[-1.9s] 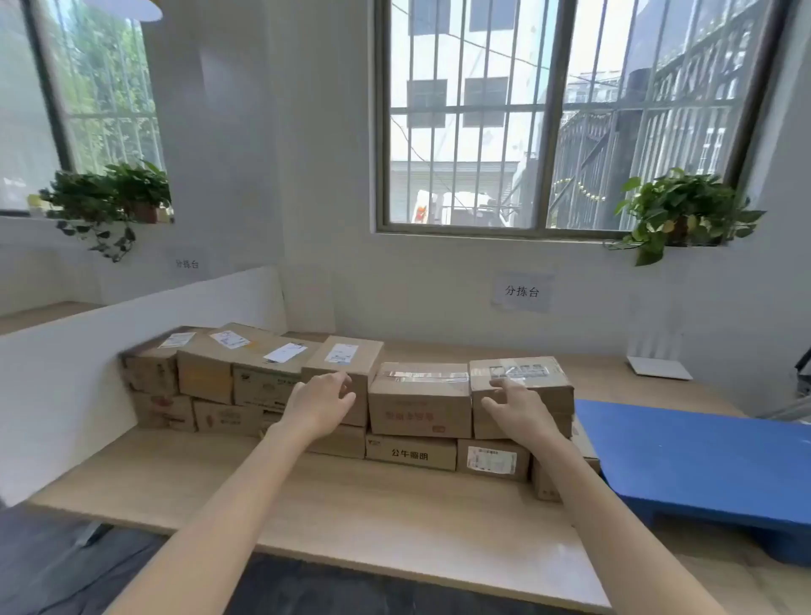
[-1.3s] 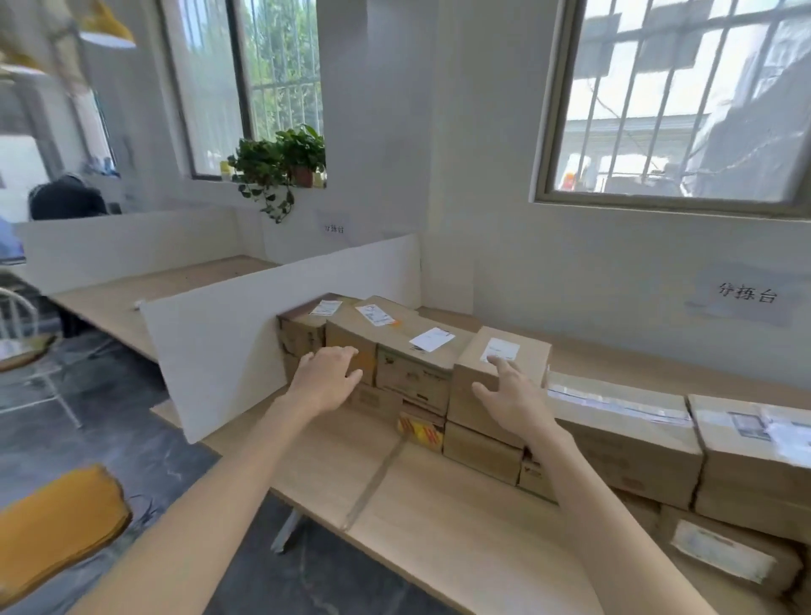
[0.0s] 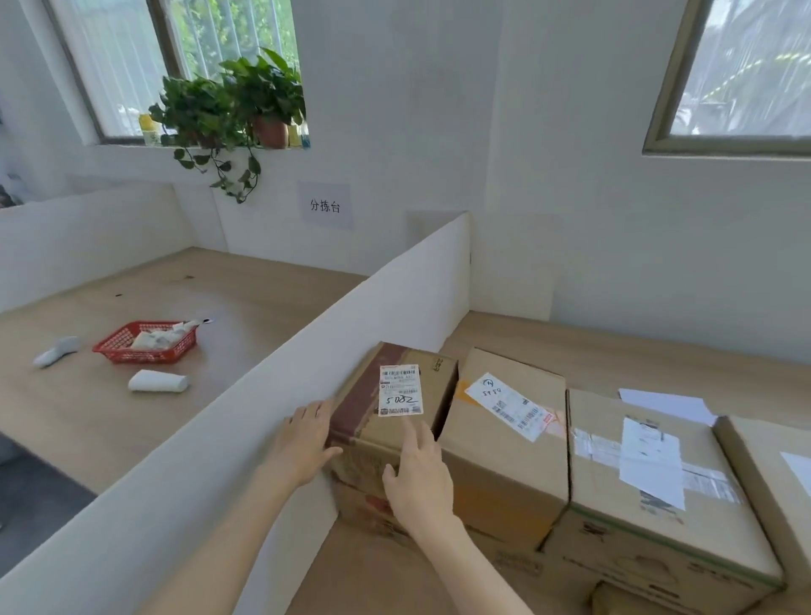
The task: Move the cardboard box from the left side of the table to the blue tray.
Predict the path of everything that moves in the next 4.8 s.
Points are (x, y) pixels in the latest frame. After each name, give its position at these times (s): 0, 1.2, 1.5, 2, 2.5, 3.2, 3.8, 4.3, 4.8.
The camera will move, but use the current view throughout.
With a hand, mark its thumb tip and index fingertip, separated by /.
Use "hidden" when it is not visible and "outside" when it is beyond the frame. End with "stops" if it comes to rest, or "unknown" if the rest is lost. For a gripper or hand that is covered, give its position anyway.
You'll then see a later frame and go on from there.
cardboard box with purple stripe: (390, 413) (382, 366) (426, 355) outside hidden hidden hidden outside outside
left hand: (343, 440)/(329, 392) (342, 399)/(348, 327) (382, 387)/(385, 306) (765, 501)/(743, 375) unknown
right hand: (390, 460)/(406, 410) (403, 406)/(420, 351) (452, 397)/(479, 328) outside unknown

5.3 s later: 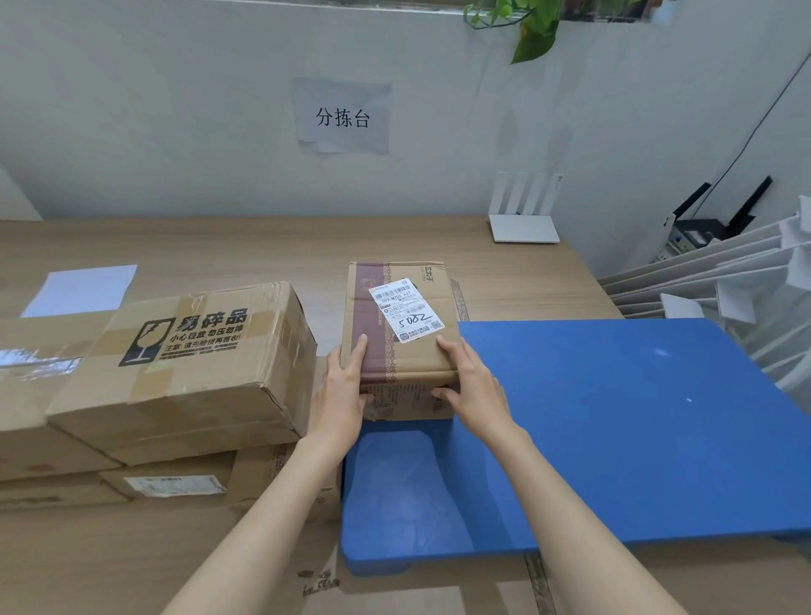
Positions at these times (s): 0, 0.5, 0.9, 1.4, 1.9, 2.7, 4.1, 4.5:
cardboard box with purple stripe: (402, 336) (405, 337) (406, 338) (375, 350) stops
left hand: (363, 392)/(358, 332) (367, 394)/(363, 333) (352, 369)/(357, 326) (123, 313)/(140, 289) outside outside outside outside
right hand: (437, 389)/(441, 338) (440, 389)/(444, 337) (430, 339)/(444, 307) (250, 280)/(266, 253) outside outside outside outside

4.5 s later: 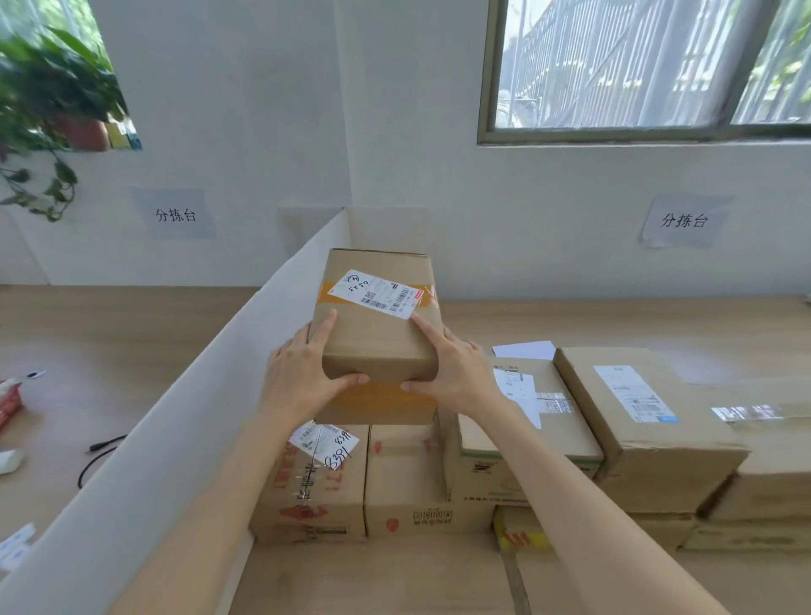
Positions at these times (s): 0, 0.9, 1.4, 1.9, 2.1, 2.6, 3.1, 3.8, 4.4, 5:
cardboard box with orange tape: (378, 330) outside outside outside outside outside outside outside outside outside
left hand: (368, 373)/(330, 307) outside outside outside outside outside outside outside outside outside
right hand: (401, 383)/(416, 311) outside outside outside outside outside outside outside outside outside

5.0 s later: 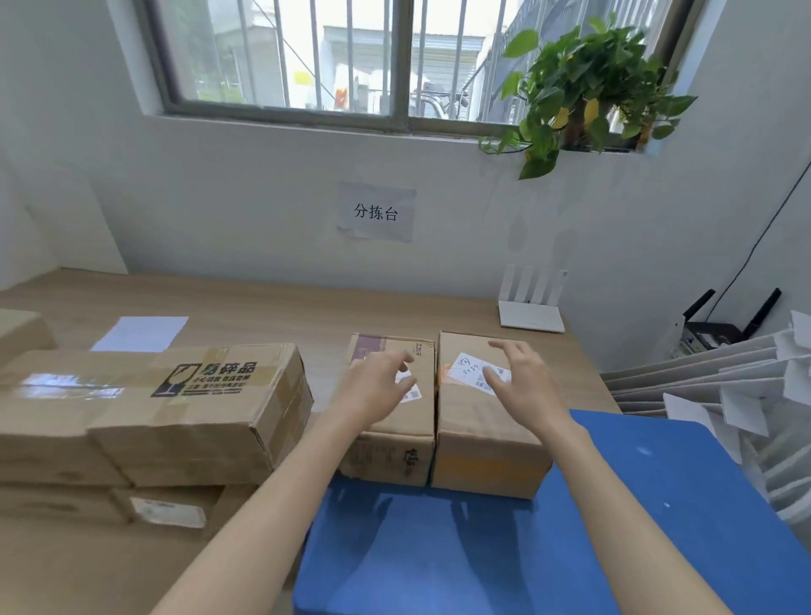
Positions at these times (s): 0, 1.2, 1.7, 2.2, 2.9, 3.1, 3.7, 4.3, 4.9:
cardboard box with green stripe: hidden outside outside outside outside outside outside outside (131, 386)
left hand: (415, 372)/(413, 356) outside outside outside outside outside outside outside (72, 410)/(126, 301)
right hand: (487, 364)/(492, 338) outside outside outside outside outside outside outside (142, 470)/(222, 353)

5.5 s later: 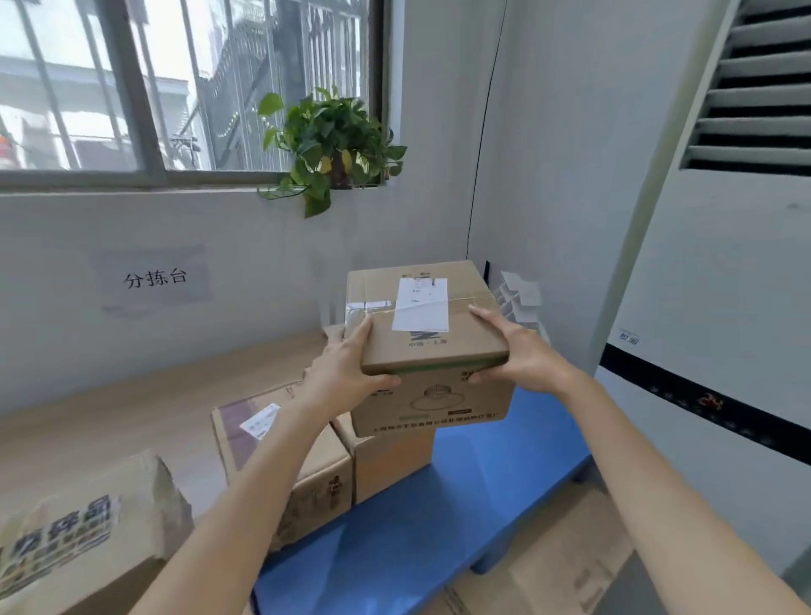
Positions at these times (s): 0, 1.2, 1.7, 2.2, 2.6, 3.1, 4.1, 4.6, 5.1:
cardboard box with green stripe: (424, 342) (455, 374) (448, 375) stops
left hand: (399, 375)/(368, 309) (454, 397)/(431, 365) (448, 400)/(423, 369) (441, 368)/(415, 355) (341, 373)/(329, 374) outside unknown
right hand: (468, 380)/(471, 304) (490, 396)/(477, 353) (483, 395)/(468, 354) (473, 355)/(466, 330) (381, 342)/(374, 334) (11, 504)/(4, 490) unknown

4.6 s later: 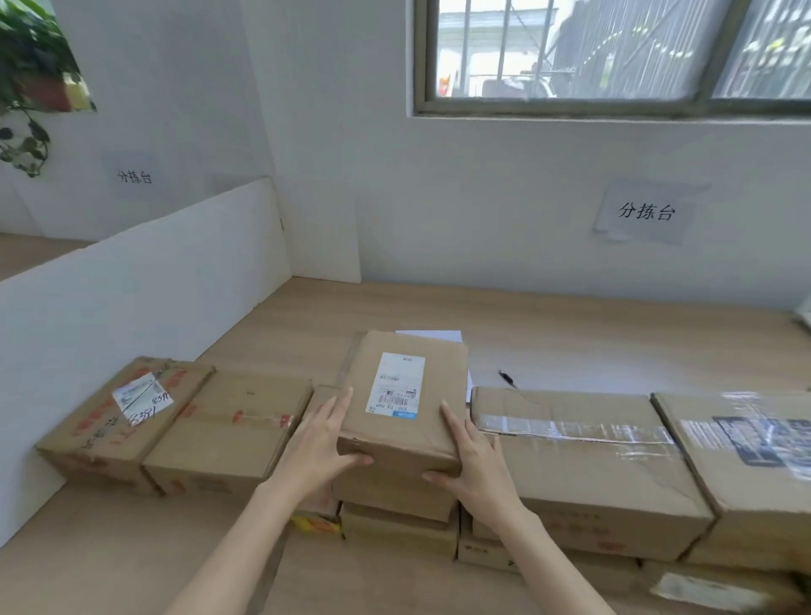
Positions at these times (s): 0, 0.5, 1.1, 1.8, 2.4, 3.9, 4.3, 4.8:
plain cardboard box with white and blue label: (402, 416) (403, 354) (770, 380) outside outside outside outside outside
left hand: (378, 456)/(348, 379) (376, 383)/(350, 298) outside/(767, 302) outside outside outside outside outside
right hand: (421, 470)/(447, 396) (434, 402)/(461, 330) outside outside outside outside outside outside

